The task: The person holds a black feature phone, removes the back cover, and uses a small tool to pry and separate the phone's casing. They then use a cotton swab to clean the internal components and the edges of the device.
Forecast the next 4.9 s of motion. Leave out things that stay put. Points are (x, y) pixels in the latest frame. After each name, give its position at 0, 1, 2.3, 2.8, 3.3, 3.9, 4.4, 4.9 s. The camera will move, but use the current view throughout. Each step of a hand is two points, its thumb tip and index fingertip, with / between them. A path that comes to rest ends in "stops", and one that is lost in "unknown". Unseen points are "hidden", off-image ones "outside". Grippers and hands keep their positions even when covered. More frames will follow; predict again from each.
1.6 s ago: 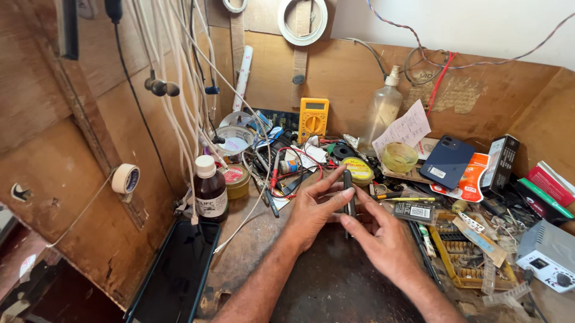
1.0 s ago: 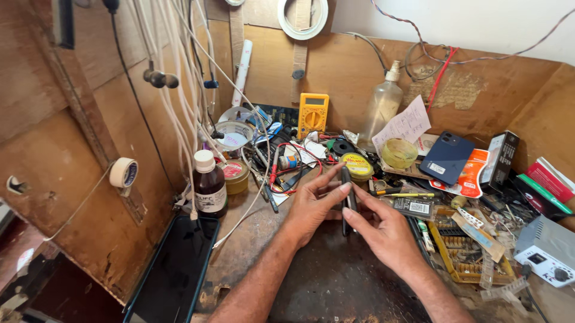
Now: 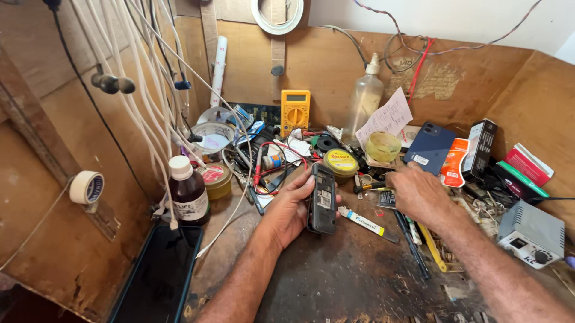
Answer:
small yellow screwdriver: (380, 185) (362, 190) (346, 145) (338, 148) (338, 151) (337, 153) (340, 155) (356, 159)
left hand: (311, 177)/(323, 163) (311, 181)/(320, 166) (316, 182)/(327, 164) (314, 182)/(326, 164) (315, 184)/(328, 166) (319, 187)/(331, 167) stops
right hand: (402, 190)/(396, 190) (361, 185)/(363, 179) (342, 149)/(367, 121) (333, 153)/(356, 128) (335, 158)/(352, 130) (335, 159)/(350, 133) (338, 159)/(356, 135) (359, 159)/(371, 148)

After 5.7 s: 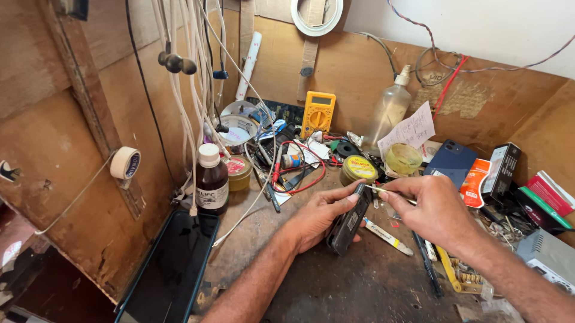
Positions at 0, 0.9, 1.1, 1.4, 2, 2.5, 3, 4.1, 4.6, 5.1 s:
small yellow screwdriver: (392, 194) (382, 190) (383, 190) (385, 189) (380, 189) (381, 188) (377, 187) (381, 192) stops

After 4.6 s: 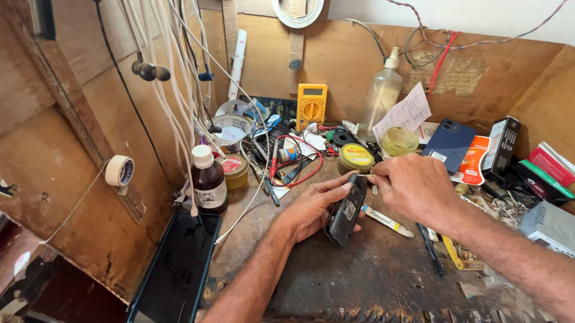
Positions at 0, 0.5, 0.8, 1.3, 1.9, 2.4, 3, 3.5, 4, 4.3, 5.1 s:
right hand: (374, 181)/(378, 179) (373, 187)/(378, 178) (383, 184)/(381, 184) (373, 180)/(379, 176) (384, 189)/(381, 176) (379, 185)/(378, 180) (376, 187)/(385, 181) (376, 185)/(378, 178) (377, 189)/(377, 178) (376, 182)/(379, 179) (374, 182)/(386, 185)

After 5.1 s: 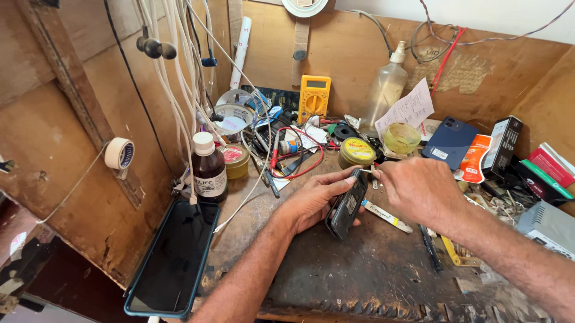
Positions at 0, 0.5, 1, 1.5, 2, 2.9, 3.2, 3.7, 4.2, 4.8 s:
right hand: (377, 176)/(389, 180) (376, 181)/(382, 176) (384, 180)/(383, 173) (379, 182)/(378, 170) (378, 181)/(380, 173) stops

